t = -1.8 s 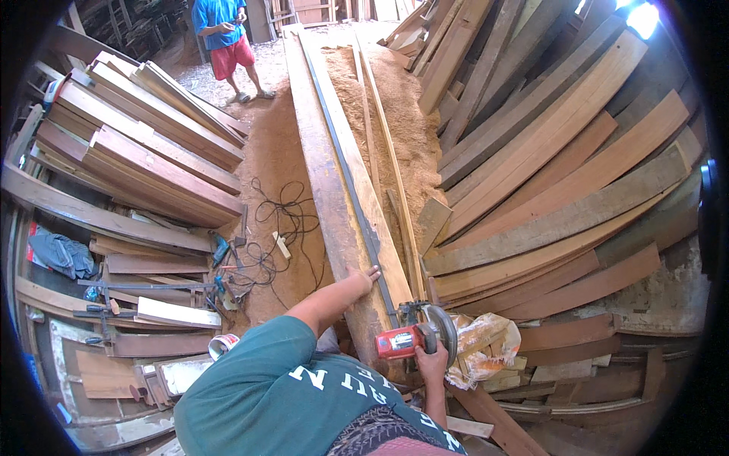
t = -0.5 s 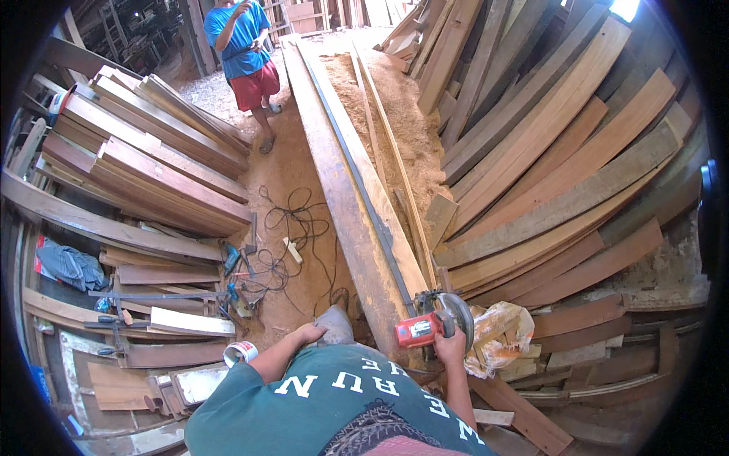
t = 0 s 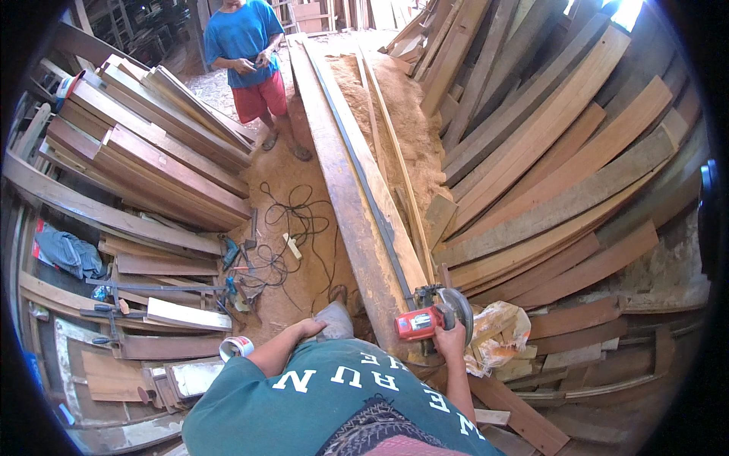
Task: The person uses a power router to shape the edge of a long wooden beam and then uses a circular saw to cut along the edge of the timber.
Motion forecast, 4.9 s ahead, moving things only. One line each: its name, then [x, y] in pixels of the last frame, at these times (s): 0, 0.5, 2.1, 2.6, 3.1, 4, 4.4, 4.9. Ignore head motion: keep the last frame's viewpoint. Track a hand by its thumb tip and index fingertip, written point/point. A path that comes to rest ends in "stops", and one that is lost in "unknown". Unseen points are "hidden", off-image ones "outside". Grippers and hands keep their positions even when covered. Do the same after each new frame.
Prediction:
left hand: [328, 323]/[321, 323] [329, 323]/[321, 324] [367, 235]/[361, 226] [359, 237]/[350, 221] [330, 210]/[330, 197] [341, 235]/[333, 211] [341, 226]/[333, 209] [346, 227]/[336, 211]

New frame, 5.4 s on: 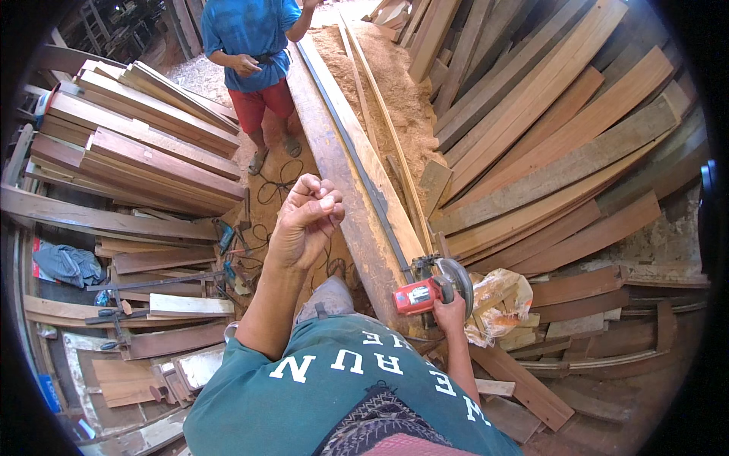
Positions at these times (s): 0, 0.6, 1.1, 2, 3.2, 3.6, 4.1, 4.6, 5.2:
red and grey circular saw: [435, 290] [435, 291] [435, 290] [435, 289] [436, 292] [434, 295] [450, 306] [457, 330] [432, 326]
left hand: [326, 203]/[313, 187] [278, 190]/[290, 180] [303, 192]/[313, 186] [309, 201]/[300, 192] [381, 230]/[364, 207] [384, 239]/[376, 201] [377, 236]/[371, 200] [376, 234]/[371, 198] [381, 239]/[373, 200]
right hand: [438, 298]/[442, 292] [438, 299]/[441, 293] [439, 299]/[443, 293] [439, 299]/[442, 293] [435, 303]/[441, 297] [430, 307]/[437, 299] [443, 320]/[450, 314] [447, 345]/[455, 339] [427, 343]/[435, 335]

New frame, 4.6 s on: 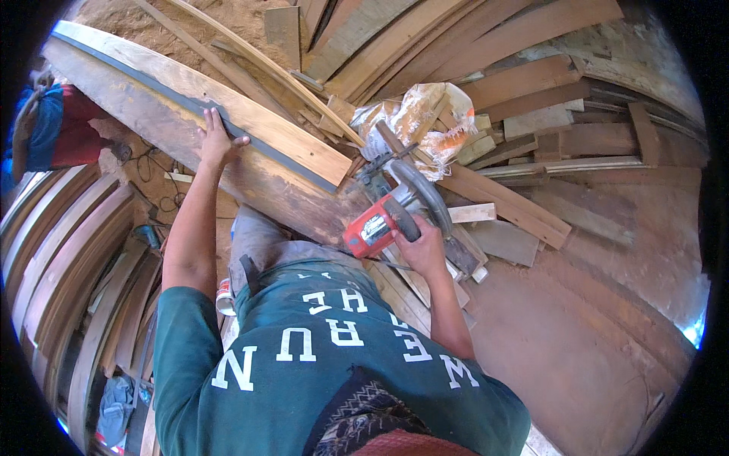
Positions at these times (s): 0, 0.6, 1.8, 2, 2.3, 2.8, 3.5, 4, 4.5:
red and grey circular saw: [396, 206] [363, 214] [360, 212] [358, 213] [358, 211] [357, 210] [361, 212] [350, 205] [332, 196]
right hand: [394, 233]/[400, 218] [370, 238]/[373, 222] [366, 239]/[367, 220] [365, 240]/[363, 220] [363, 241]/[361, 219] [364, 238]/[362, 215] [366, 240]/[366, 221] [357, 233]/[356, 218] [339, 224]/[335, 205]

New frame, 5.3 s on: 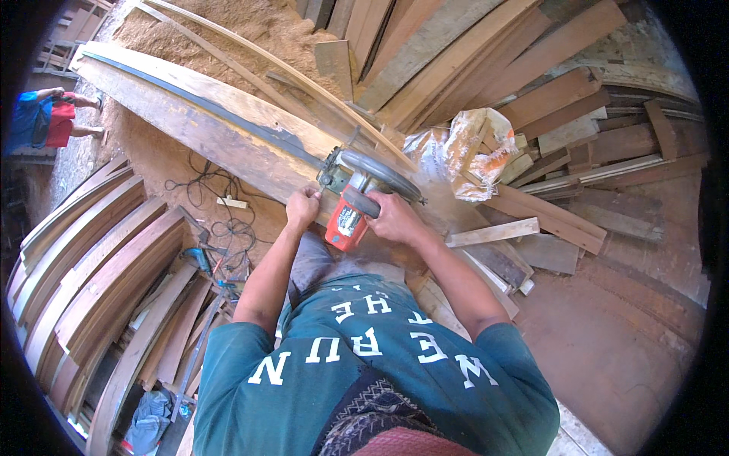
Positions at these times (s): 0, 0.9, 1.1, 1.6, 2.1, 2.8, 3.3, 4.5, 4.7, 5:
red and grey circular saw: [361, 194] [341, 182] [343, 181] [335, 180] [322, 169] [294, 150] [271, 137] [220, 109] [214, 105] [204, 101]
left hand: [319, 193]/[316, 196] [250, 130]/[268, 98] [251, 131]/[272, 103] [248, 131]/[269, 102] [254, 143]/[256, 132] [270, 170]/[272, 173] [254, 158]/[254, 159] [214, 134]/[215, 135] [209, 131]/[210, 133] [200, 126]/[202, 129]
right hand: [368, 217]/[364, 202] [351, 209]/[350, 191] [352, 210]/[349, 190] [345, 206]/[343, 190] [330, 198]/[325, 179] [298, 175]/[296, 161] [277, 159]/[275, 147] [221, 124]/[224, 115] [214, 121]/[217, 112] [203, 116]/[206, 108]

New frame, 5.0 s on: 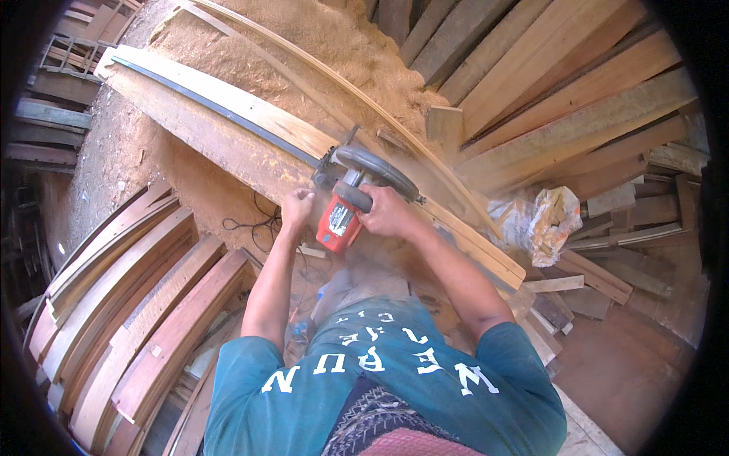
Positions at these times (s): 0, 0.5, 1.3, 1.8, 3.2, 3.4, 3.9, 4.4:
red and grey circular saw: [354, 189] [333, 174] [325, 174] [328, 173] [281, 144] [270, 138] [241, 117] [217, 99]
left hand: [312, 194]/[310, 194] [285, 173]/[284, 173] [251, 84]/[247, 88] [259, 83]/[254, 91] [257, 155]/[258, 155] [252, 154]/[253, 155] [232, 139]/[232, 141] [216, 126]/[217, 129]
right hand: [360, 213]/[355, 197] [340, 199]/[339, 184] [335, 204]/[332, 188] [335, 202]/[335, 188] [285, 168]/[282, 152] [274, 159]/[272, 146] [241, 134]/[243, 124] [217, 113]/[219, 104]

